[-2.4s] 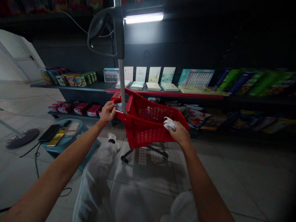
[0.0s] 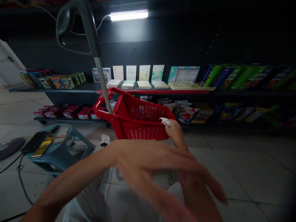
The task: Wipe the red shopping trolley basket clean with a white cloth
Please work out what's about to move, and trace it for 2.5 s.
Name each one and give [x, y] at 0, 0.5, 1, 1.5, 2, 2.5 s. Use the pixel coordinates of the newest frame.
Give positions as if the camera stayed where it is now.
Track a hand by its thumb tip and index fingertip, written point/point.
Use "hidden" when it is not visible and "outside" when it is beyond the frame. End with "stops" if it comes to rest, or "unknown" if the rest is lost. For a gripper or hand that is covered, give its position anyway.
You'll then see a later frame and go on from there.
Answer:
white cloth: [165, 121] [165, 122] [167, 122] [148, 120] [152, 122] [168, 125]
right hand: [167, 125]/[165, 121] [166, 125]/[165, 121] [169, 126]/[168, 120] [148, 126]/[147, 117] [157, 129]/[152, 123] [163, 125]/[166, 123]

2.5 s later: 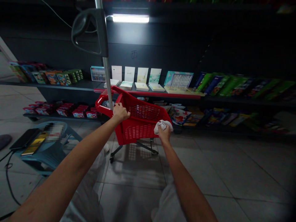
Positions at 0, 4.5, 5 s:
white cloth: [163, 126] [125, 145] [143, 135]
right hand: [158, 126]/[161, 124] [126, 144]/[128, 142] unknown

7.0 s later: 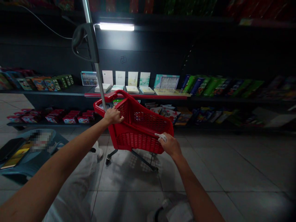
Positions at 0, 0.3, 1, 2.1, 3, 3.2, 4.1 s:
red shopping trolley: [135, 125] [134, 125] [130, 124] [126, 125] [124, 127] [125, 127] [123, 129]
white cloth: [161, 137] [157, 138] [135, 147] [151, 141] [126, 150] [133, 149] [140, 139]
left hand: [123, 116]/[118, 117] [120, 116]/[120, 116] [125, 124]/[116, 117] [118, 123]/[119, 121] [113, 123]/[113, 121] [114, 123]/[114, 122] [112, 125]/[112, 124]
right hand: [161, 139]/[160, 138] [156, 140]/[156, 140] [133, 149]/[134, 144] [151, 143]/[150, 142] [125, 148]/[125, 152] [131, 146]/[131, 150] [145, 140]/[139, 135]

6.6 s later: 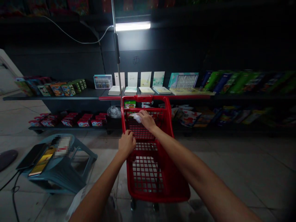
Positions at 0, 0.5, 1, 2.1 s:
white cloth: [137, 117] [145, 122] [142, 127] [144, 144]
right hand: [141, 118]/[137, 116] [148, 126]/[144, 121] [144, 128]/[145, 124] [147, 146]/[148, 141]

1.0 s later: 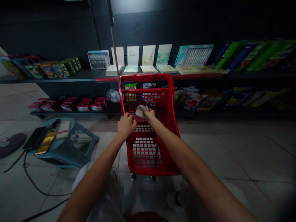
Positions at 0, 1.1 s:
white cloth: [141, 111] [143, 127]
right hand: [144, 112]/[145, 108] [146, 129]/[147, 125]

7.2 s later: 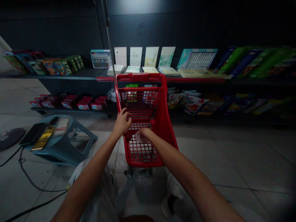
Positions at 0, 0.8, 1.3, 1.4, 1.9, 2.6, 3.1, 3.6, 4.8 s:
red shopping trolley: [144, 121] [143, 119] [143, 120] [143, 120] [142, 120] [142, 119] [143, 118] [147, 116] [170, 115]
white cloth: hidden hidden [132, 153] [131, 153] [136, 156] [150, 152] [159, 145] [157, 135] [180, 120]
left hand: [130, 118]/[131, 116] [128, 117]/[130, 116] [129, 117]/[131, 116] [129, 117]/[131, 116] [126, 117]/[131, 115] [145, 136]/[144, 133] [155, 158]/[147, 160] [143, 152]/[135, 156] [132, 135]/[134, 132]

